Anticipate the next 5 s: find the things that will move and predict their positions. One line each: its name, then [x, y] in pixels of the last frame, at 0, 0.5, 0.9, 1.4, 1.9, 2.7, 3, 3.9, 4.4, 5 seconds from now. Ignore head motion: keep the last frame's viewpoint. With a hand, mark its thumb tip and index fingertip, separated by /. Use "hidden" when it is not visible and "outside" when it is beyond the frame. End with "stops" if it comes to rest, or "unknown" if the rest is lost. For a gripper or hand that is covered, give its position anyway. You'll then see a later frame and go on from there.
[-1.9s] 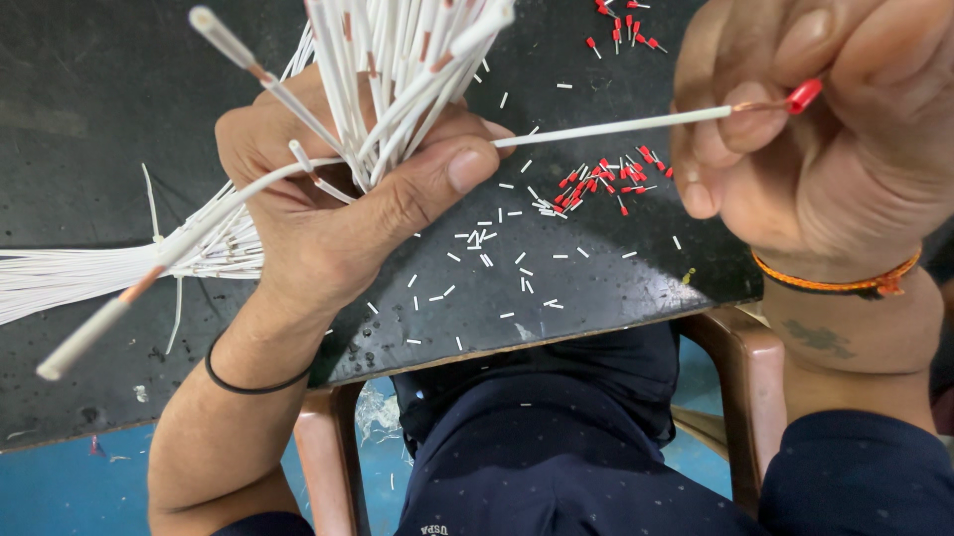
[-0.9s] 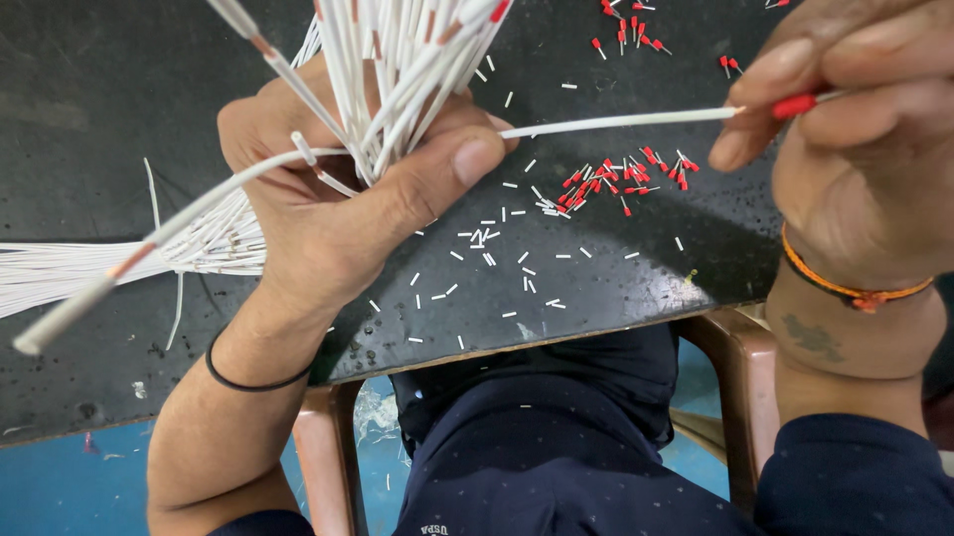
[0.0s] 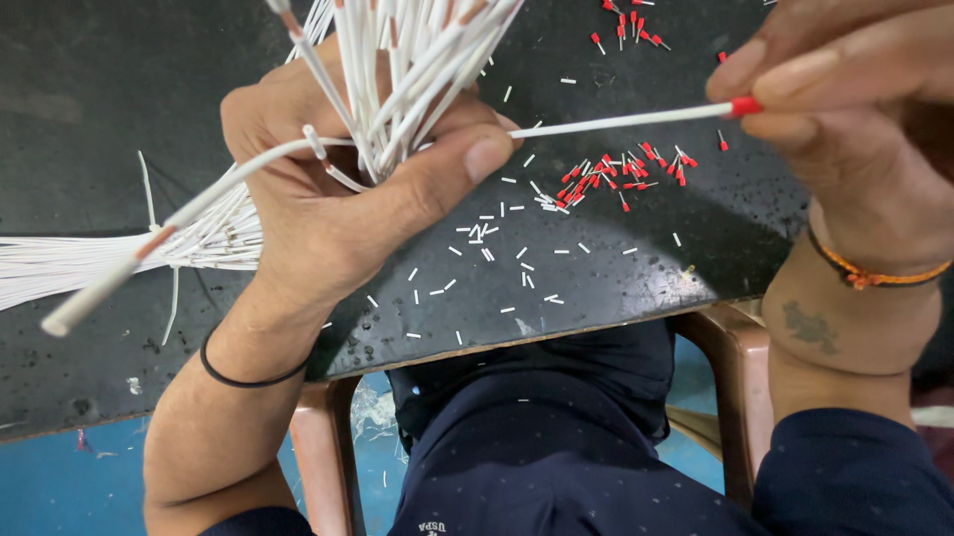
bundle of white wires: [388, 131] [378, 124] [403, 126] [406, 119] [445, 85] [465, 93] [510, 104] [484, 102] [494, 104] [414, 107]
red wire ferrule: [745, 106] [709, 108] [720, 83] [745, 54] [744, 9] outside outside outside outside hidden
left hand: [484, 150]/[468, 151] [486, 136]/[461, 125] [506, 138]/[491, 132] [498, 136]/[494, 104] [515, 134]/[522, 100] [532, 164]/[540, 141] [550, 189]/[555, 148] [559, 181]/[548, 146] [556, 172]/[543, 120] [514, 121]/[489, 100]
right hand: [770, 115]/[779, 94] [737, 125]/[751, 97] [726, 118]/[744, 86] [665, 114]/[699, 72] [610, 83]/[609, 83] [616, 100]/[635, 99] [642, 116]/[650, 89] [659, 94]/[668, 103] [734, 93]/[726, 77] [590, 151]/[591, 136]

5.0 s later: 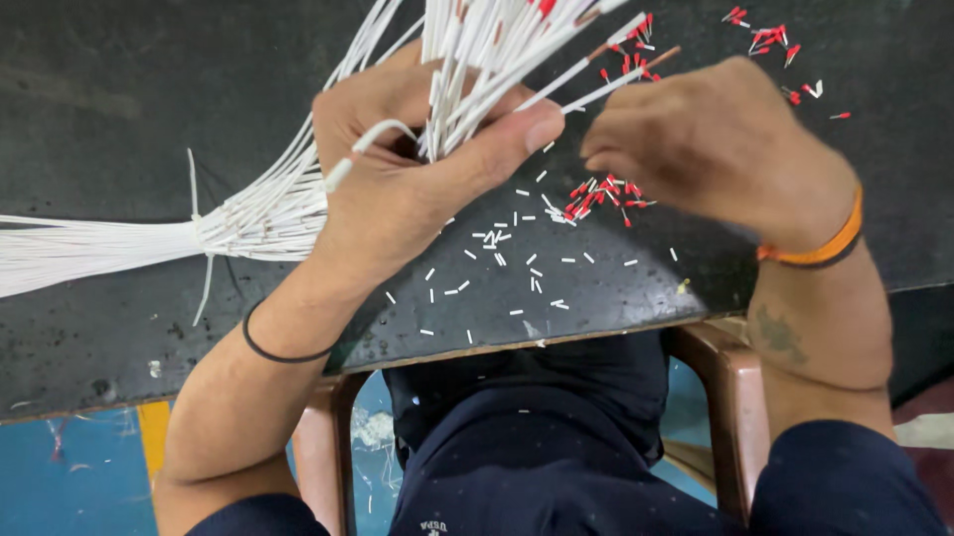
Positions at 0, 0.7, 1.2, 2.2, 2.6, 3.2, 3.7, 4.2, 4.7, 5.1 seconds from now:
bundle of white wires: [455, 116] [465, 113] [467, 107] [489, 133] [491, 140] [493, 142] [496, 141] [495, 140] [519, 141] [506, 132]
red wire ferrule: hidden hidden outside outside outside [710, 2] [714, 6] [717, 10] [720, 14] hidden
red wire ferrule: hidden hidden hidden [691, 88] [696, 115] [704, 141] [700, 150] [656, 161] [659, 152] [661, 145]
left hand: [539, 132]/[518, 114] [537, 145]/[518, 122] [538, 143]/[530, 108] [558, 178]/[544, 155] [560, 183]/[551, 152] [564, 182]/[556, 148] [562, 184]/[552, 155] [561, 182]/[548, 148] [572, 190]/[565, 152] [559, 170]/[553, 137]
right hand: [597, 170]/[599, 157] [581, 188]/[563, 183] [660, 39]/[672, 20] [738, 71]/[712, 83] [754, 83]/[714, 110] [759, 102]/[722, 122] [757, 122]/[727, 125] [673, 160]/[676, 129] [637, 163]/[707, 156] [598, 160]/[609, 131]

